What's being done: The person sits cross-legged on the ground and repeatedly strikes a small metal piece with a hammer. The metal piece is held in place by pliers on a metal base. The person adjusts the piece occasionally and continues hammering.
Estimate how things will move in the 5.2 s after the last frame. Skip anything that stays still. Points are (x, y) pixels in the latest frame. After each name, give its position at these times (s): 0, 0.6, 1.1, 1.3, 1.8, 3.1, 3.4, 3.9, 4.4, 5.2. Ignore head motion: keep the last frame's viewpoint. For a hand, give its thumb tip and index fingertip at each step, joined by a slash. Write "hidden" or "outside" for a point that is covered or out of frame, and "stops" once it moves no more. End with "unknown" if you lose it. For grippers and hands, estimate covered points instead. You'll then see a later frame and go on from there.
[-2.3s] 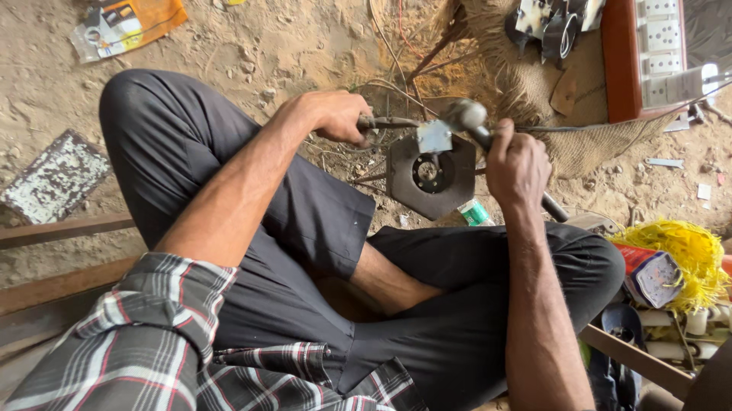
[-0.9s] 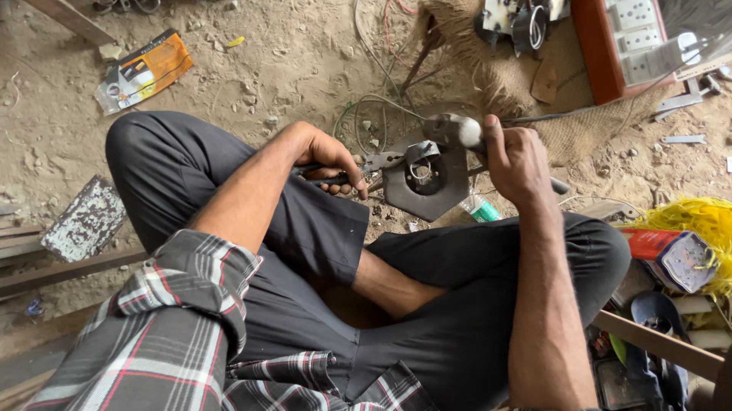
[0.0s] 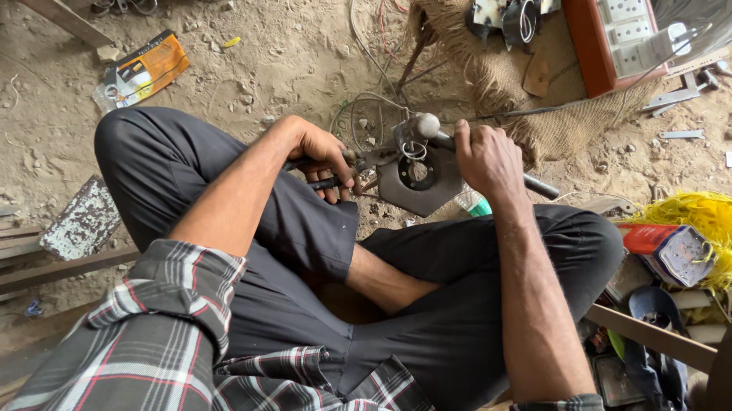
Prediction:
ball-peen hammer with dark handle: (469, 151) (465, 151) (467, 154) (463, 155) (460, 156) (462, 157) (462, 157) (466, 152) (466, 156) (483, 165)
long-nose pliers with black grips: (348, 167) (341, 153) (344, 148) (344, 151) (341, 150) (341, 151) (345, 153) (344, 150) (349, 146) (328, 123)
metal ring clamp with square plate: (412, 142) (405, 134) (406, 137) (406, 138) (404, 141) (403, 139) (406, 140) (407, 140) (412, 140) (370, 83)
left hand: (347, 184)/(350, 190) (343, 171)/(336, 182) (330, 170)/(330, 171) (328, 166)/(329, 166) (323, 164)/(324, 166) (322, 164)/(331, 164) (328, 165)/(331, 166) (345, 170)/(328, 162) (338, 162)/(328, 159) (333, 146)/(321, 148)
right hand: (461, 121)/(473, 156) (457, 125)/(472, 164) (460, 129)/(475, 160) (458, 125)/(472, 148) (454, 127)/(470, 153) (458, 130)/(471, 159) (457, 129)/(470, 154) (460, 126)/(469, 164) (459, 129)/(471, 165) (470, 132)/(477, 164)

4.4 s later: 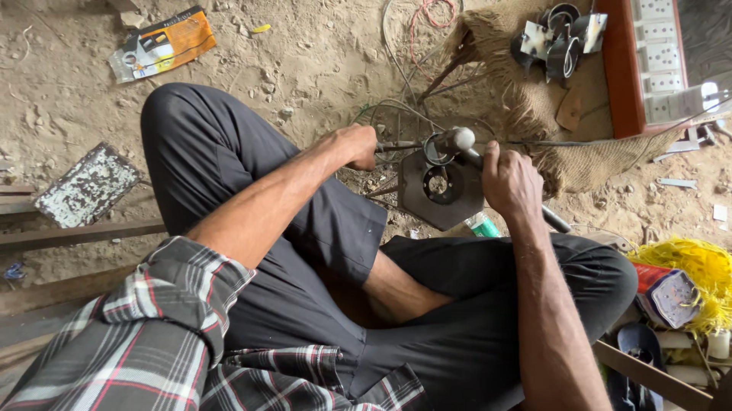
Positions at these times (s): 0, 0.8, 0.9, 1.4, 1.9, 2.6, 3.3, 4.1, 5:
ball-peen hammer with dark handle: (494, 171) (512, 181) (513, 182) (515, 191) (508, 193) (504, 188) (495, 191) (501, 190) (507, 174)
long-nose pliers with black grips: (375, 147) (357, 122) (350, 132) outside (351, 42) (414, 93) (457, 73) (413, 70) (364, 159)
metal ring clamp with square plate: (439, 150) (405, 89) (395, 113) hidden hidden hidden hidden hidden hidden
metal ring clamp with square plate: (533, 42) (533, 42) (533, 42) (533, 42) (533, 42) (533, 42) (533, 42) (492, 28) (429, 168)
left hand: (362, 162)/(352, 157) (359, 146)/(346, 146) (353, 157)/(342, 159) outside/(367, 7) (371, 41)/(379, 60) (409, 113)/(421, 94) (451, 89)/(453, 76) (406, 99)/(398, 94) (345, 171)/(351, 167)
right hand: (491, 144)/(497, 180) (506, 148)/(505, 179) (498, 150)/(502, 178) (495, 160)/(504, 193) (490, 160)/(498, 189) (482, 157)/(492, 188) (467, 167)/(486, 198) (477, 166)/(494, 200) (505, 145)/(502, 179)

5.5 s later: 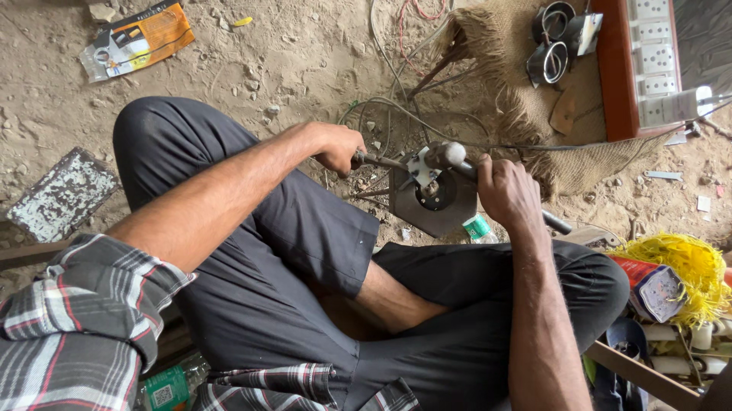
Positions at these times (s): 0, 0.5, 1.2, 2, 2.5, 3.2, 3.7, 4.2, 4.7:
ball-peen hammer with dark handle: (492, 183) (499, 166) (481, 179) (478, 177) (477, 187) (486, 187) (485, 183) (493, 180) (494, 165)
long-nose pliers with black grips: (361, 158) (363, 156) (361, 157) (359, 156) (357, 155) (351, 147) (353, 146) (354, 150) (355, 153)
metal ring clamp with square plate: (422, 168) (425, 166) (421, 173) (422, 169) (419, 162) (415, 157) (413, 155) (417, 160) (420, 161)
right hand: (484, 154)/(493, 182) (485, 160)/(490, 158) (477, 169)/(481, 165) (474, 150)/(477, 182) (463, 162)/(475, 193) (475, 157)/(483, 190) (482, 156)/(487, 189) (491, 150)/(495, 178) (504, 136)/(493, 170)

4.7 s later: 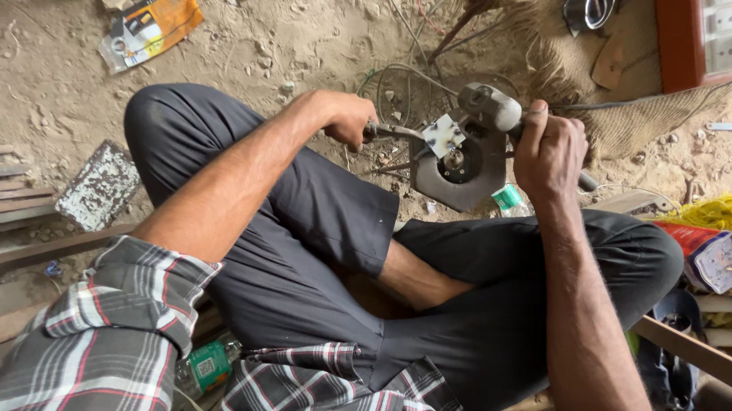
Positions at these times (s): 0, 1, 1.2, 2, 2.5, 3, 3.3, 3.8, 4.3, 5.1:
ball-peen hammer with dark handle: (526, 137) (507, 157) stops
long-nose pliers with black grips: (373, 130) (375, 130) (373, 133) (357, 127) (358, 140) (364, 137) (367, 134) (370, 133) (369, 129) (369, 127)
left hand: (350, 148)/(351, 146) (350, 146)/(351, 144) (351, 151)/(351, 145) (338, 146)/(343, 142) (334, 144)/(362, 152) (338, 140)/(371, 142) (340, 137)/(372, 140) (340, 135)/(372, 139) (351, 146)/(349, 142) (351, 138)/(348, 135)
right hand: (538, 104)/(524, 142) (495, 128)/(506, 153) (496, 130)/(508, 157) (498, 131)/(510, 151) (499, 128)/(510, 155) (498, 127)/(509, 153) (498, 126)/(510, 150) (499, 128)/(508, 146) (497, 129)/(509, 155) (499, 126)/(510, 154)

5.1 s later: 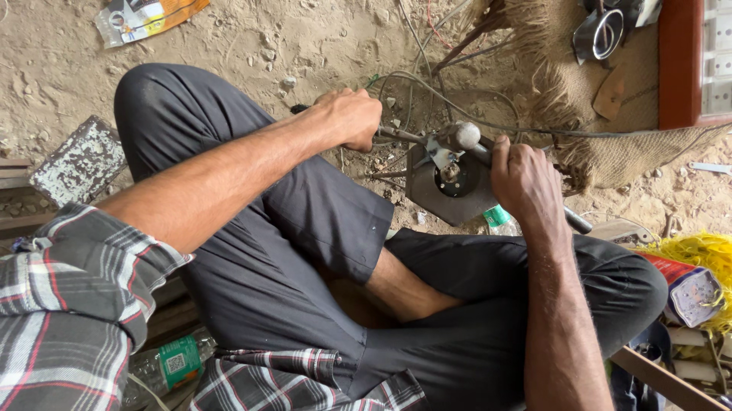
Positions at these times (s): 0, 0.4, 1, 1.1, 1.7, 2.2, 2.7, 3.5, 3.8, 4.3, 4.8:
ball-peen hammer with dark handle: (506, 168) (504, 166) (504, 168) (504, 168) (519, 176) (535, 156) (516, 168) (515, 164) (497, 179) (504, 166) (486, 161)
long-nose pliers with black grips: (371, 128) (370, 129) (371, 128) (371, 127) (371, 129) (369, 128) (366, 120) (371, 122) (368, 124) (364, 131) (351, 123)
metal ring clamp with square plate: (440, 153) (440, 152) (441, 153) (441, 152) (442, 153) (438, 151) (437, 146) (437, 137) (441, 137) (437, 153) (423, 149)
right hand: (502, 139)/(509, 168) (500, 140)/(510, 164) (503, 140)/(509, 171) (502, 138)/(508, 169) (519, 145)/(522, 178) (533, 132)/(529, 148) (519, 143)/(516, 174) (497, 152)/(504, 144) (492, 152)/(497, 173) (500, 143)/(506, 147) (483, 129)/(486, 167)

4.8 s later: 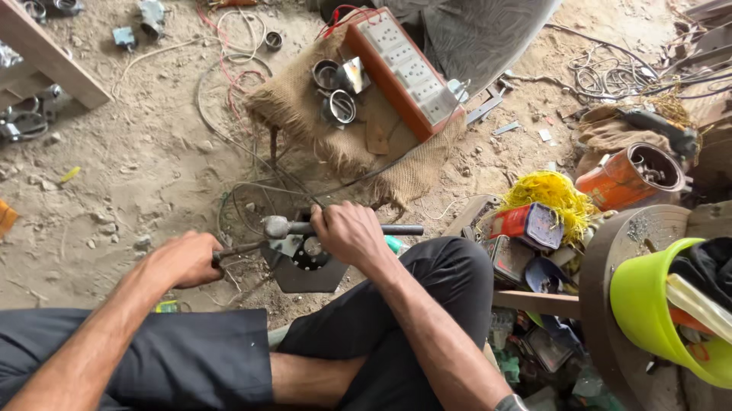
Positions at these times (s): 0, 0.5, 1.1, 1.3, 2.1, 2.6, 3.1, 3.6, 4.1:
ball-peen hammer with dark handle: (334, 229) (341, 226) (346, 233) stops
right hand: (315, 208)/(338, 233) (322, 206)/(345, 229) (328, 218)/(338, 223) stops

